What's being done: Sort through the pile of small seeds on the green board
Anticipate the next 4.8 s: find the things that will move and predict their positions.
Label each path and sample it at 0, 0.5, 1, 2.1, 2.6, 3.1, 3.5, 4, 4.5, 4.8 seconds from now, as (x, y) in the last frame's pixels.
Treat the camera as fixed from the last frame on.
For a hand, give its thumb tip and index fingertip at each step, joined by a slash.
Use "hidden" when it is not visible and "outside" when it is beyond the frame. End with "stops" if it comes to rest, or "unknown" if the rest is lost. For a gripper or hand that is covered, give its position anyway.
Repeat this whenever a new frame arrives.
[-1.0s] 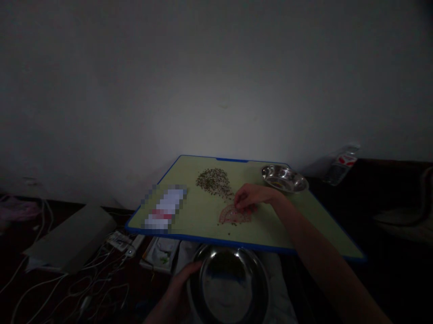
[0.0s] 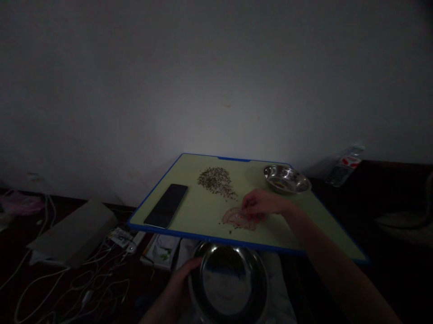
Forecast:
transparent pink plastic protractor: (239, 219) (231, 226) (229, 224) (229, 181) (233, 200) (243, 201) (247, 204) (246, 208) (241, 211) (236, 218)
left hand: (204, 257)/(214, 258) (199, 254)/(208, 257) (197, 254)/(206, 255) (199, 254)/(207, 254) (201, 259)/(208, 261) (200, 260)/(205, 261) (200, 259)/(207, 258) stops
right hand: (245, 215)/(245, 216) (238, 223)/(238, 223) (235, 222)/(234, 224) (233, 175)/(235, 177) (239, 195)/(239, 196) (250, 199)/(250, 199) (253, 199)/(254, 200) (250, 204)/(251, 204) (246, 207)/(248, 208) (241, 215)/(243, 214)

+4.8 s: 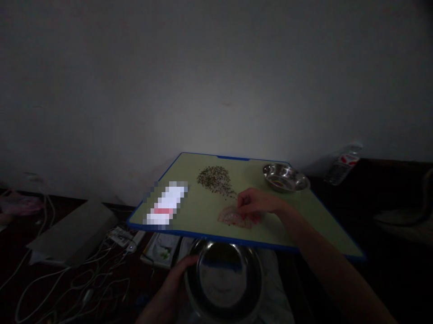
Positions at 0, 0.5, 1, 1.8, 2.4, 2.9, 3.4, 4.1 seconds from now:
transparent pink plastic protractor: (235, 217) (232, 225) (232, 206) (228, 184) (230, 177) (227, 181) (226, 183) (224, 188)
right hand: (240, 214)/(242, 213) (237, 222)/(238, 220) (237, 202)/(237, 202) (232, 180)/(230, 181) (235, 172)/(233, 173) (232, 176)/(230, 177) (230, 178)/(228, 179) (229, 181)/(228, 183)

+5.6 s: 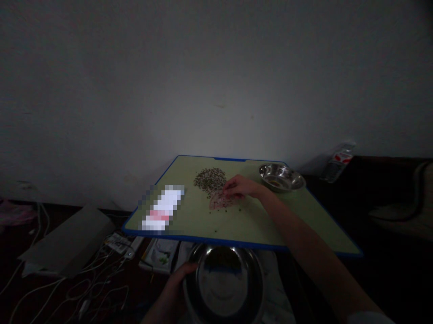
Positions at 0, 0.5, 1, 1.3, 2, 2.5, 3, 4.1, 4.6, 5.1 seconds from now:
transparent pink plastic protractor: (221, 198) (222, 199) (221, 202) (221, 201) (228, 192) (226, 192) (220, 190) (214, 191) (212, 195) (213, 199)
round stainless steel bowl: (223, 283) (223, 283) (223, 282) (223, 282) (222, 281) (222, 282) (222, 282) (215, 278) stops
left hand: (199, 264)/(208, 262) (197, 264)/(206, 262) (198, 264)/(205, 263) (198, 264)/(206, 265) (197, 263)/(206, 261) (197, 262)/(205, 261) (197, 263)/(203, 261) (192, 258)/(197, 261) stops
right hand: (225, 195)/(224, 196) (226, 194)/(224, 195) (225, 196)/(224, 197) (225, 195)/(224, 196) (228, 189)/(228, 190) (228, 187)/(228, 189) (224, 185)/(224, 189) (217, 186)/(215, 188) (216, 191)/(214, 193) (216, 194)/(215, 195)

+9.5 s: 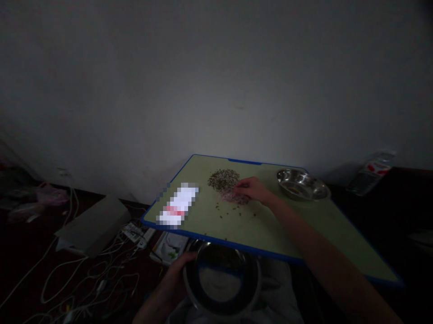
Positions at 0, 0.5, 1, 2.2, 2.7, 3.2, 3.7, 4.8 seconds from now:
transparent pink plastic protractor: (233, 194) (229, 201) (226, 202) stops
round stainless steel bowl: (222, 276) (221, 276) (221, 276) (220, 276) (213, 271) stops
left hand: (198, 253)/(205, 258) (198, 253)/(206, 257) (198, 253)/(203, 258) (198, 253)/(204, 257) (192, 249)/(198, 251) (193, 250)/(200, 249) (193, 250)/(201, 250) (193, 250)/(200, 252)
right hand: (234, 191)/(234, 193) (228, 195)/(228, 197) (227, 197)/(226, 197) (227, 198)/(226, 200) stops

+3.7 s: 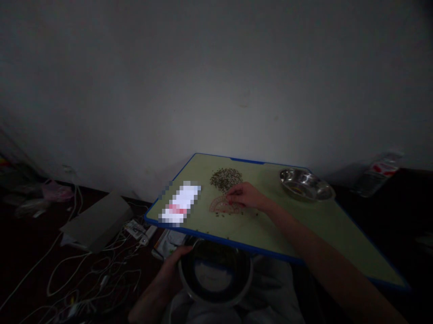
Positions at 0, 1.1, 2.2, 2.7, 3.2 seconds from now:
transparent pink plastic protractor: (225, 204) (227, 204) (227, 208) (226, 211) (239, 200)
right hand: (228, 200)/(227, 201) (229, 199)/(228, 200) (229, 202)/(227, 202) (229, 205)/(227, 206) (242, 196)/(241, 196)

